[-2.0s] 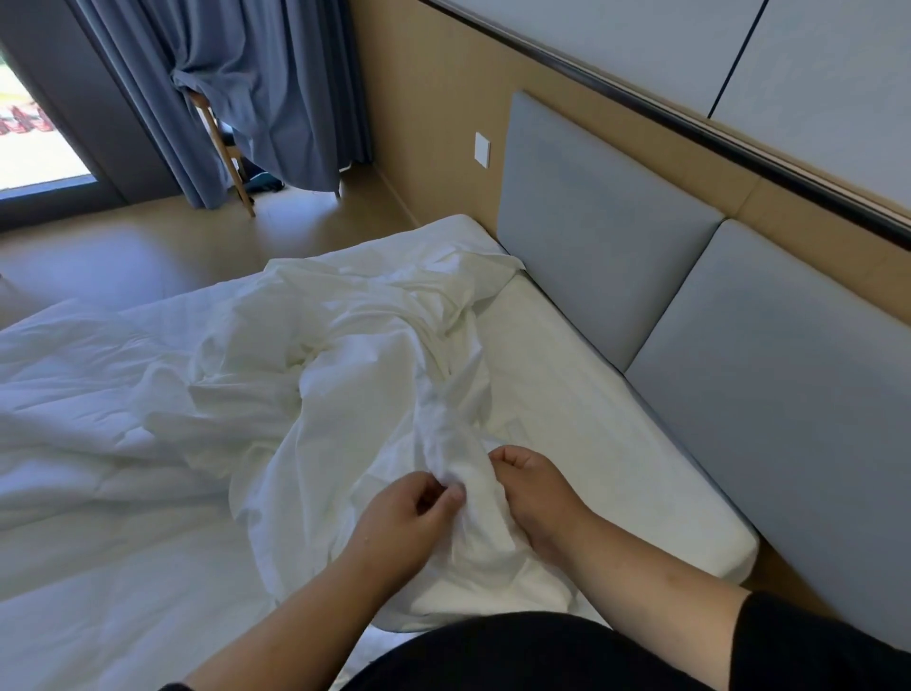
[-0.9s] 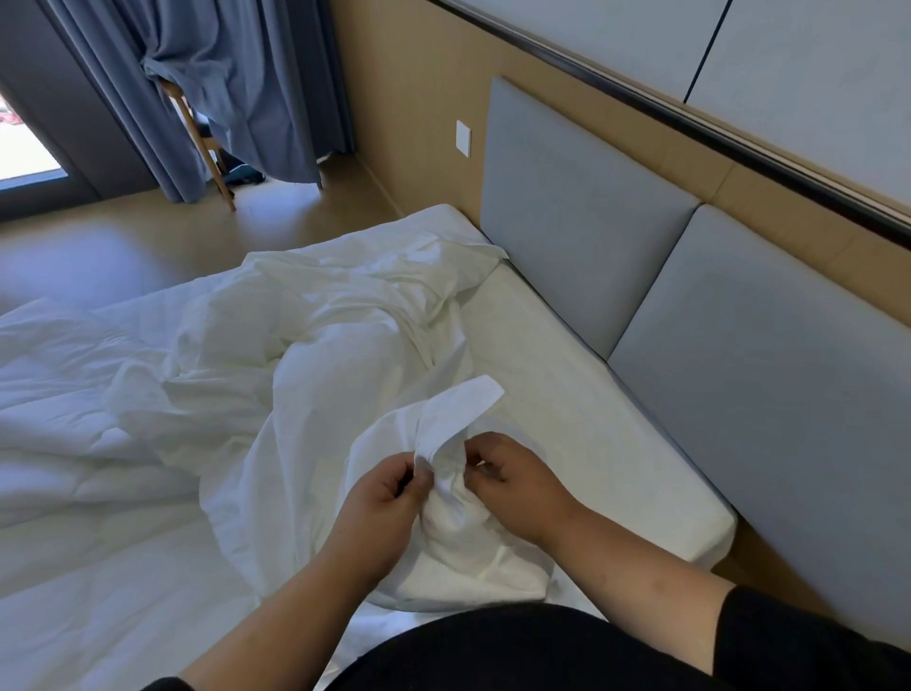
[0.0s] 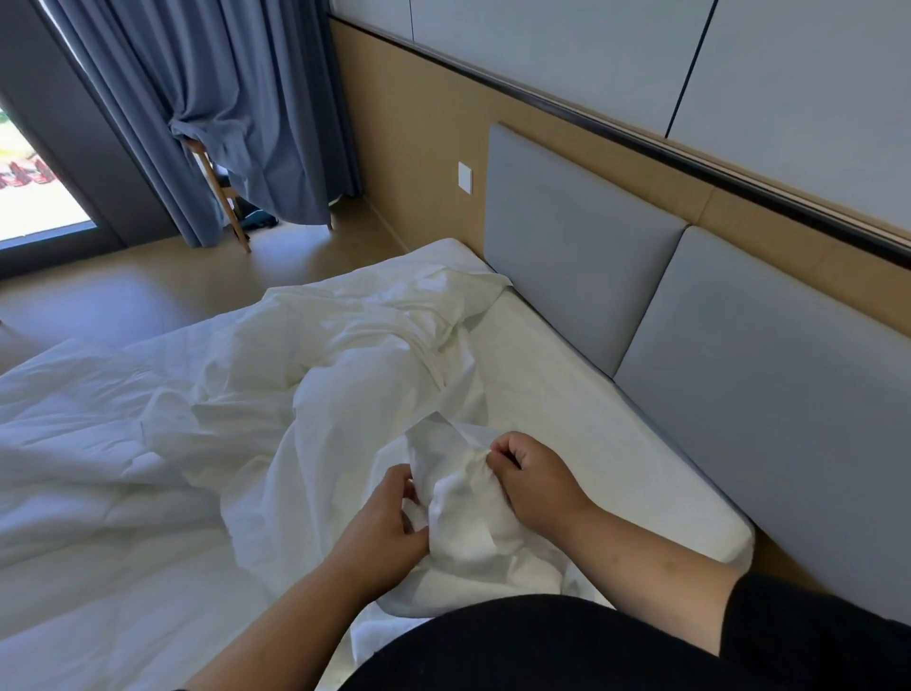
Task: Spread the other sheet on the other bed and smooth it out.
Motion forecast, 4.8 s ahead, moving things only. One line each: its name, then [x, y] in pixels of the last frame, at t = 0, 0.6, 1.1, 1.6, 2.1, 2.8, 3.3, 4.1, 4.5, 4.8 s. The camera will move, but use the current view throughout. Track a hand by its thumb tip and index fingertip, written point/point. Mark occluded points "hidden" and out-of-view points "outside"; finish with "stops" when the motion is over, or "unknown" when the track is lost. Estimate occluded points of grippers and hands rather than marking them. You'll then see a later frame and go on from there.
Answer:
white duvet cover sheet: [356, 413] [361, 417] [379, 425] [383, 456] [402, 477] [571, 491] [559, 510] [594, 508] [619, 512] [623, 533]
left hand: [450, 517]/[432, 482] [506, 489]/[499, 476] [508, 434]/[518, 415] [558, 480]/[560, 447] [586, 588]/[568, 505] [626, 587]/[648, 558] [562, 566]/[515, 561] [680, 600]/[667, 580] [659, 590]/[652, 587] outside
right hand: [491, 452]/[487, 465] [498, 495]/[494, 471] [536, 576]/[559, 524] [532, 612]/[578, 502] [676, 579]/[674, 582] outside outside outside outside outside

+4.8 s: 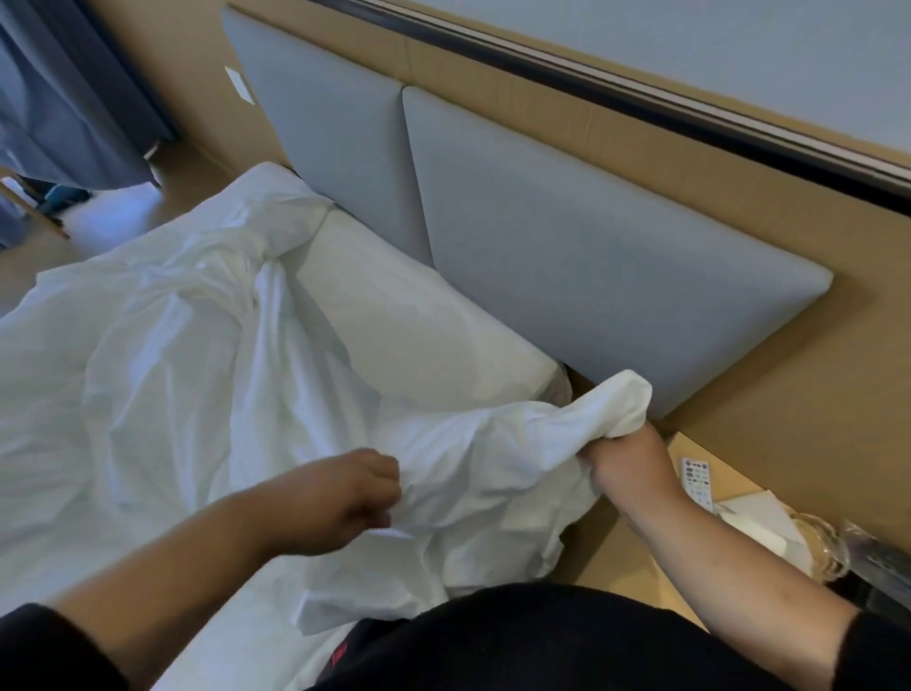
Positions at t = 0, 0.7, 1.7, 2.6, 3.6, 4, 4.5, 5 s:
white duvet cover sheet: [270, 406] [276, 387] [170, 352] [216, 381] [221, 410] [217, 437] [210, 464] [207, 425]
left hand: [389, 514]/[369, 516] [452, 492]/[449, 444] [340, 379]/[346, 349] [207, 396]/[185, 397] [281, 441]/[278, 475] [230, 463]/[239, 471] [149, 579]/[138, 575] [225, 476]/[220, 481]
right hand: [577, 433]/[575, 429] [549, 416]/[543, 385] [378, 375]/[381, 358] [415, 361]/[453, 352] [420, 400]/[452, 403] [430, 384]/[447, 385] [439, 393]/[435, 389] [408, 456]/[407, 390]

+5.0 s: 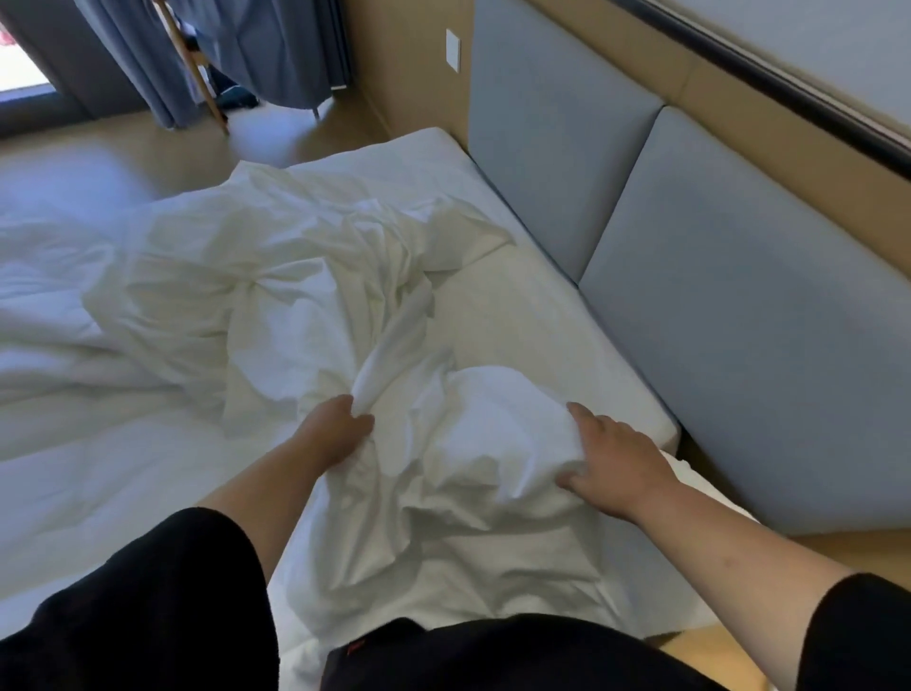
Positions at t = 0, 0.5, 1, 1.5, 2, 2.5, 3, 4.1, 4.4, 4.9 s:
white duvet cover sheet: [377, 363] [333, 345] [304, 338] [301, 327] [249, 328] [290, 332] [211, 311] [304, 321] [320, 317] [344, 310]
left hand: [370, 416]/[361, 418] [308, 432]/[298, 467] [290, 407]/[309, 418] [298, 370]/[303, 380] [173, 372]/[140, 364] [315, 385]/[322, 402] outside [335, 392]/[335, 418] [331, 382]/[353, 394] [352, 358]/[385, 369]
right hand: [562, 474]/[575, 407] [400, 419]/[414, 385] [374, 384]/[377, 396] [371, 351]/[368, 363] [280, 329]/[294, 323] [349, 387]/[374, 394] [269, 315]/[276, 313] [424, 396]/[451, 372] [427, 385]/[425, 394] [392, 427]/[419, 394]

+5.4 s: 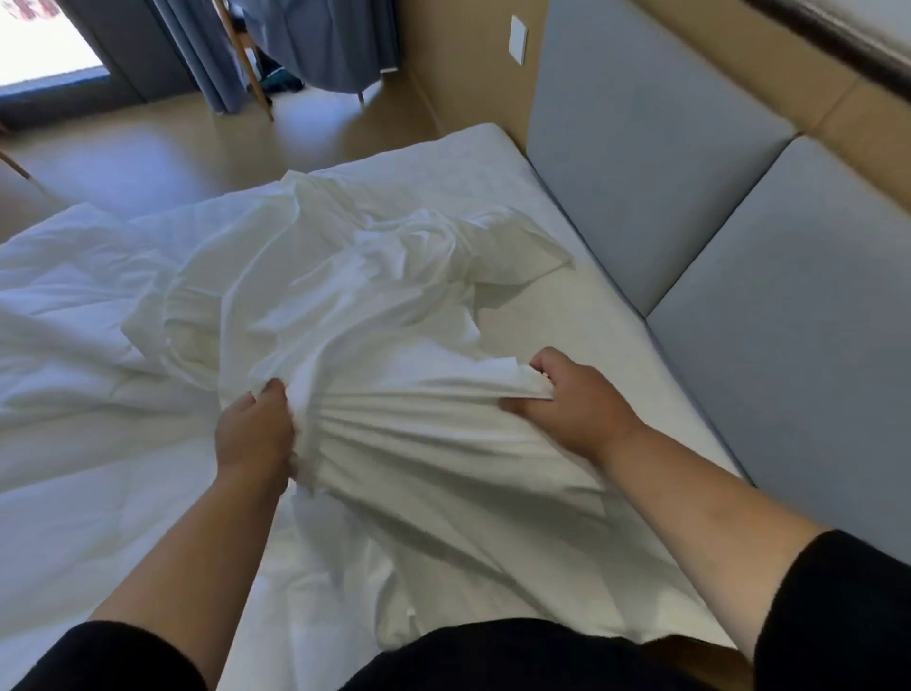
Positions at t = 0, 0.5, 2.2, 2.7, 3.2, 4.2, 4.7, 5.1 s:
white duvet cover sheet: [391, 370] [397, 372] [407, 325] [392, 344] [368, 369] [490, 375] [589, 354] [608, 394]
left hand: [276, 383]/[294, 400] [363, 417]/[355, 399] unknown
right hand: [499, 402]/[529, 381] [563, 495]/[586, 462] [575, 278]/[570, 262] [518, 355]/[502, 330] [472, 367]/[479, 306] [685, 493]/[665, 473] [766, 353]/[792, 346] [756, 548]/[767, 516]

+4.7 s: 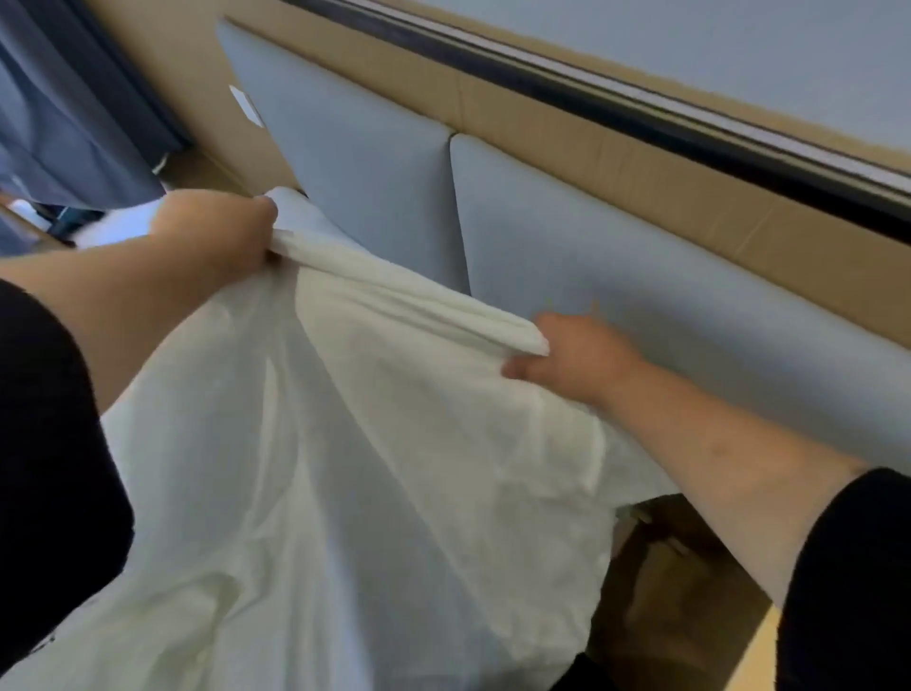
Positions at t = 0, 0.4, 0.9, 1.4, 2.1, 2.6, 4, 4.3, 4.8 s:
white duvet cover sheet: [327, 456] [406, 459] [405, 432] [413, 466] [305, 595] [369, 529] outside outside outside
left hand: [252, 244]/[245, 233] [329, 308]/[334, 291] [481, 550]/[474, 470] [459, 567]/[454, 525] outside [412, 652]/[424, 629] outside outside outside
right hand: [502, 368]/[531, 343] [617, 531]/[623, 486] [651, 508]/[683, 481] [552, 574]/[550, 573] [556, 684]/[531, 678] [626, 532]/[635, 523] outside unknown

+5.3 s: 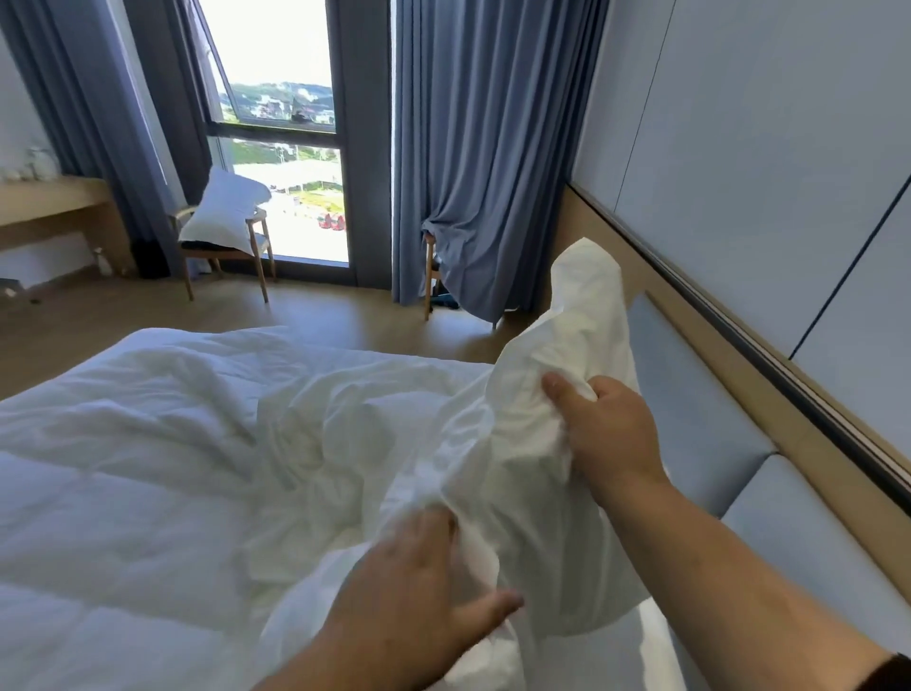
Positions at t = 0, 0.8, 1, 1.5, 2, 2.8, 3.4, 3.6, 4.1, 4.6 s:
white duvet cover sheet: [455, 477] [451, 487] [449, 490] [432, 496] [398, 541] [388, 518] [390, 493] [390, 487] [379, 493] [324, 502]
left hand: [518, 595]/[469, 519] [401, 584]/[385, 534] [477, 596]/[457, 540] [420, 569]/[423, 542] [391, 667]/[341, 659] [225, 538]/[199, 554] [307, 587]/[324, 502] [343, 651]/[369, 579] [321, 531]/[342, 533] [243, 612]/[223, 604]
right hand: [552, 367]/[574, 414] [541, 347]/[559, 384] [534, 349]/[554, 389] [431, 550]/[423, 515] [441, 521]/[443, 512] [510, 440]/[495, 432] [484, 461]/[467, 453] [480, 458]/[473, 442] [428, 523]/[416, 457] [363, 518]/[369, 509]

